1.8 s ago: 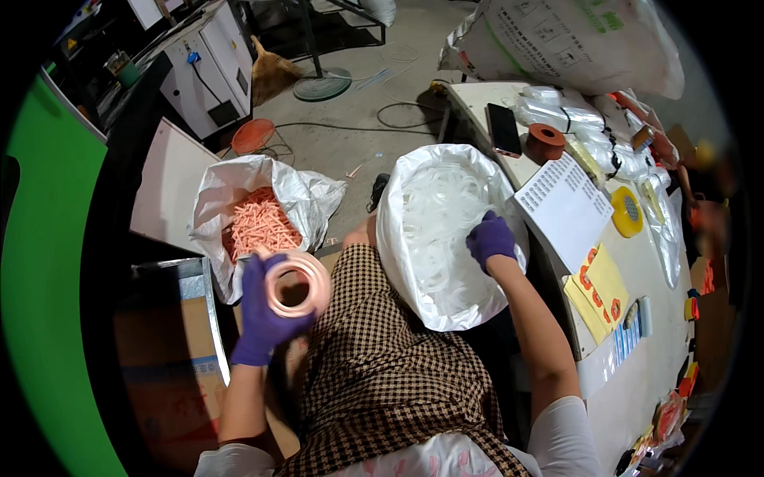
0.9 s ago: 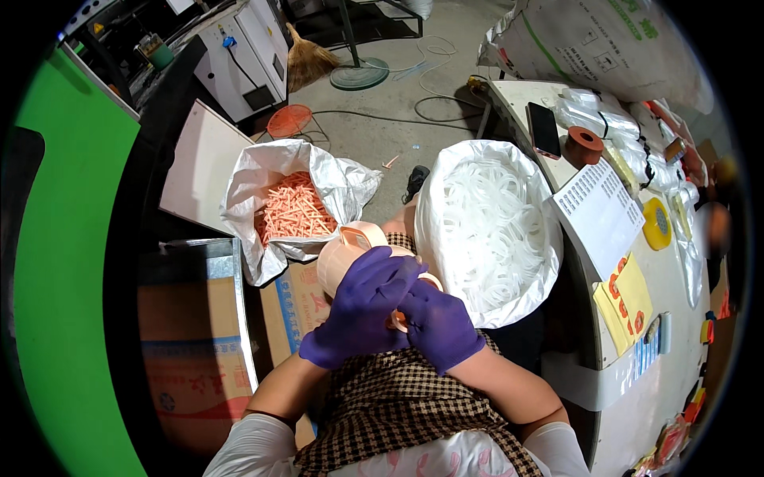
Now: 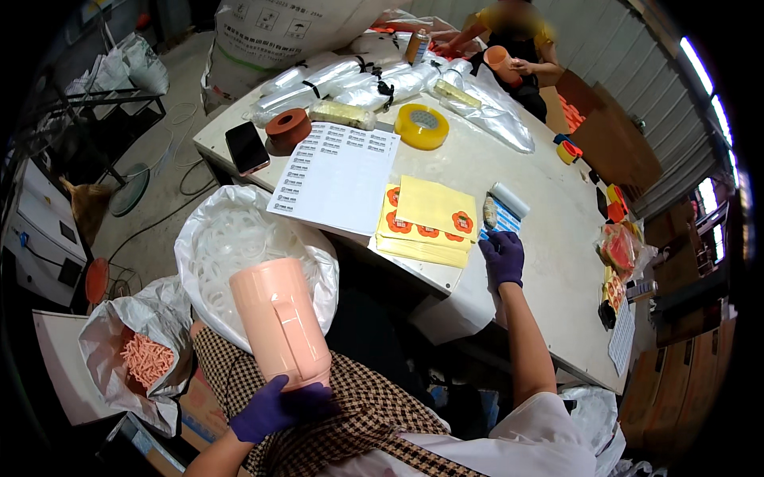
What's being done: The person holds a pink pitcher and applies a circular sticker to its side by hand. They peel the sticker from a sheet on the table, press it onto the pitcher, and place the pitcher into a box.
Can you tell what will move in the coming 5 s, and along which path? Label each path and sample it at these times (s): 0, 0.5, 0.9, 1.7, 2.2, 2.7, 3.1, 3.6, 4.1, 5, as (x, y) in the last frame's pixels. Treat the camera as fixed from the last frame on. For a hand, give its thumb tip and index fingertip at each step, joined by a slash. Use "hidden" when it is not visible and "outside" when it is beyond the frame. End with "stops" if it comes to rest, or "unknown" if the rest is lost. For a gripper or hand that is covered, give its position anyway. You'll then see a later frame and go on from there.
pink plastic pitcher: (281, 324) (286, 323) (294, 324) (225, 352) (284, 330) (242, 307) (242, 307) (242, 307) (242, 307) (265, 334)
yellow sticker backing sheet: (437, 206) (437, 206) (437, 206) (437, 206) (438, 203) (303, 313) (264, 383) (262, 388) (271, 386) (298, 425)
orange flower sticker: (462, 222) (462, 222) (462, 222) (462, 222) (429, 250) (376, 293) (305, 372) (299, 374) (307, 390) (294, 327)
small blue and white label: hidden (382, 277) (277, 281) hidden hidden hidden hidden hidden hidden hidden
left hand: (282, 372)/(318, 382) (291, 375)/(330, 383) (297, 377)/(332, 385) (128, 329)/(132, 294) (232, 283)/(240, 261) (237, 273)/(258, 252) (265, 353)/(263, 294) (270, 338)/(268, 298) (253, 351)/(249, 316) (287, 395)/(280, 354)
right hand: (483, 244)/(489, 236) (388, 270)/(391, 266) (278, 278)/(287, 272) (321, 339)/(306, 326) (453, 228)/(459, 214) (375, 313)/(365, 313) (309, 374)/(299, 317) (308, 369)/(295, 346) (335, 388)/(334, 375) (296, 316)/(294, 303)

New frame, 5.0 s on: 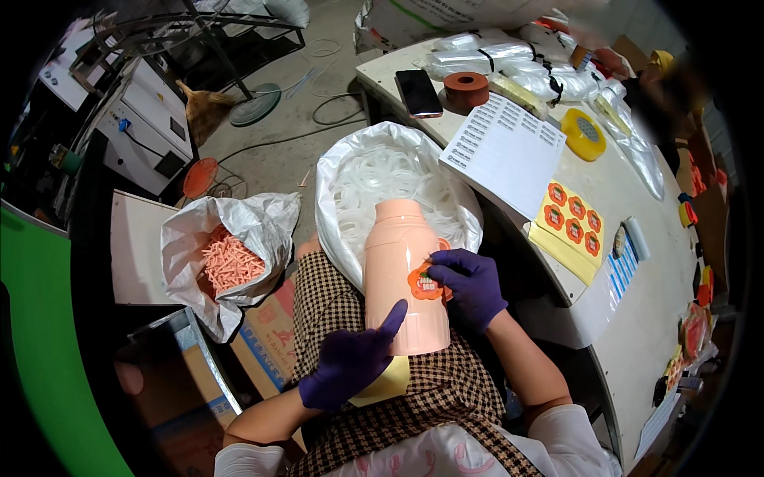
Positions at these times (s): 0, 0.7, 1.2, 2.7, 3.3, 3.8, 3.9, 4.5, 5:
pink plastic pitcher: (403, 280) (448, 273) (448, 273) (448, 273) (448, 273) (408, 323) (417, 326) (434, 326) (433, 327)
yellow sticker backing sheet: (384, 382) (455, 389) hidden hidden hidden hidden hidden hidden hidden
orange flower sticker: (426, 283) (422, 262) (422, 262) (422, 262) (422, 262) (449, 322) (460, 325) hidden hidden
small tape-wrapped knife: (620, 241) (620, 241) (620, 241) (540, 154) (526, 222) (505, 290) (493, 298) hidden hidden
small black logo label: hidden hidden hidden hidden hidden hidden (475, 299) (445, 293) (449, 290)
left hand: (383, 347)/(400, 305) (461, 348)/(486, 300) (350, 193)/(352, 174) (475, 201)/(477, 173) (498, 202)/(505, 189) (415, 242)/(422, 222) (437, 232)/(444, 221) (468, 227)/(466, 225) (467, 230)/(464, 226)
right hand: (431, 273)/(430, 260) (470, 349)/(466, 337) (500, 307)/(505, 297) (533, 156)/(534, 143) (527, 135)/(526, 131) (511, 312)/(510, 286) (500, 324)/(498, 300) (468, 318)/(460, 298) (469, 314)/(463, 293)

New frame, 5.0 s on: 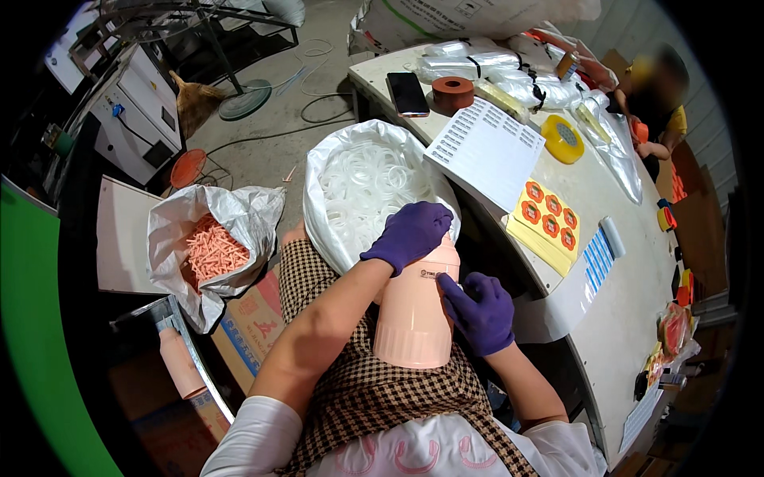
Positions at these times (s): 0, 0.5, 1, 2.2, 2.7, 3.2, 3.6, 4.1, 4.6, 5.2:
pink plastic pitcher: (415, 304) (410, 298) (480, 278) hidden hidden hidden hidden hidden hidden hidden
small black logo label: (430, 274) (405, 276) (436, 221) hidden hidden hidden hidden hidden hidden hidden
left hand: (448, 221)/(445, 218) (414, 275)/(431, 214) (401, 179)/(396, 152) (402, 291)/(405, 291) (494, 327)/(488, 330) (454, 255)/(458, 260) (472, 277)/(473, 283) (472, 315)/(487, 282) (462, 271)/(495, 275) (269, 280)/(276, 265)
right hand: (449, 298)/(443, 277) (533, 252)/(533, 217) (485, 303)/(491, 271) (623, 292)/(626, 273) (548, 291)/(527, 256) (586, 303)/(571, 266) (470, 309)/(488, 271) (479, 304)/(496, 277) (507, 288)/(510, 280) (520, 215)/(513, 220)

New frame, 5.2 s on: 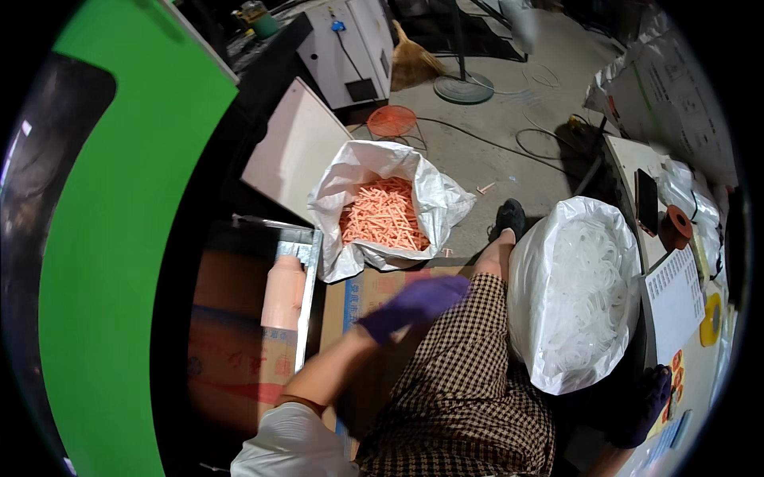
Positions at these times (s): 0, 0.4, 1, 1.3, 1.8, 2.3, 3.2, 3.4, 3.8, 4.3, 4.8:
thin pink plastic stick: hidden hidden hidden (514, 317) (597, 389) (576, 364) (590, 345) (581, 330) (566, 360) (526, 277) (536, 314)
left hand: (456, 299)/(467, 286) (377, 236)/(370, 220) (361, 227)/(360, 226) (485, 316)/(489, 309) (562, 422)/(575, 410) (556, 385)/(564, 370) (562, 359)/(571, 355) (555, 360)/(562, 351) (547, 339)/(554, 345) (526, 321)/(531, 311) (529, 298)/(532, 299)
right hand: (663, 372)/(656, 373) (639, 350)/(633, 350) (615, 362)/(626, 341) (598, 369)/(610, 345) (619, 379)/(609, 371) (623, 387)/(604, 357) (571, 411)/(577, 377) (564, 411)/(587, 382) (567, 400)/(571, 378) (564, 404)/(569, 382) (549, 411)/(542, 393)

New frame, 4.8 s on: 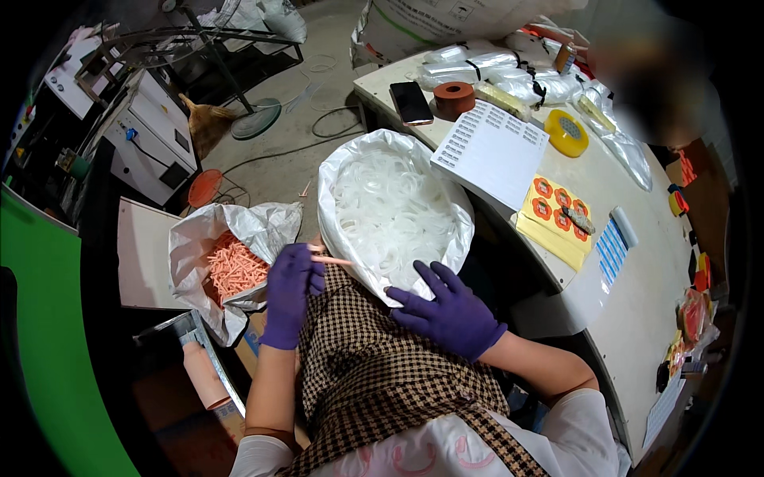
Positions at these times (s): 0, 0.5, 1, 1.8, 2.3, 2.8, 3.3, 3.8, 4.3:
thin pink plastic stick: (330, 260) (350, 258) (384, 294) (421, 326) (418, 286) (507, 273) hidden hidden hidden
left hand: (309, 254)/(319, 252) (371, 299)/(371, 286) (388, 342)/(390, 333) (405, 344)/(403, 338) (375, 281)/(394, 282) (497, 264)/(498, 263) (510, 267)/(505, 269) (296, 312)/(304, 302) (222, 387)/(231, 388)
right hand: (419, 320)/(394, 312) (417, 327)/(398, 316) (417, 323)/(408, 315) (414, 317)/(401, 303) (434, 308)/(428, 292) (506, 385)/(506, 373) (509, 417)/(511, 404) (481, 302)/(479, 298) (432, 296)/(426, 297)

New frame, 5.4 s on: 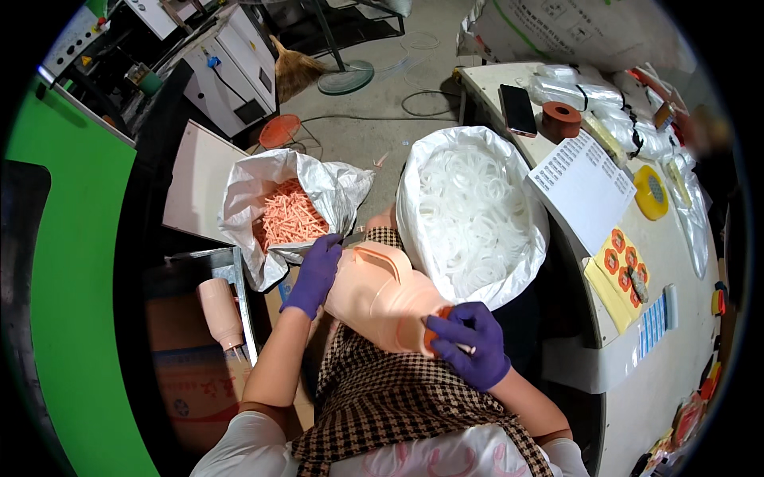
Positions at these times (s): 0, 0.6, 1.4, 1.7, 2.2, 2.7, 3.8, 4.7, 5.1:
pink plastic pitcher: (382, 298) (351, 266) (230, 202) (278, 237) (330, 284) (334, 276) (386, 288) (469, 284) (476, 283)
small blue and white label: hidden hidden hidden hidden hidden hidden hidden (586, 299) (504, 236)
translucent plastic ring: hidden hidden hidden hidden (402, 293) (354, 297) hidden hidden hidden
left hand: (343, 250)/(343, 242) (393, 288)/(356, 249) (211, 209)/(150, 208) (296, 253)/(250, 227) (360, 304)/(335, 268) (377, 309)/(348, 264) (393, 326)/(390, 277) (428, 333)/(447, 350) (437, 339)/(459, 347)
right hand: (437, 342)/(428, 320) (383, 332)/(373, 298) (421, 241)/(420, 217) (445, 208)/(447, 199) (419, 306)/(420, 299) (377, 318)/(364, 304) (450, 340)/(447, 322) (595, 302)/(599, 298) (510, 233)/(512, 234)

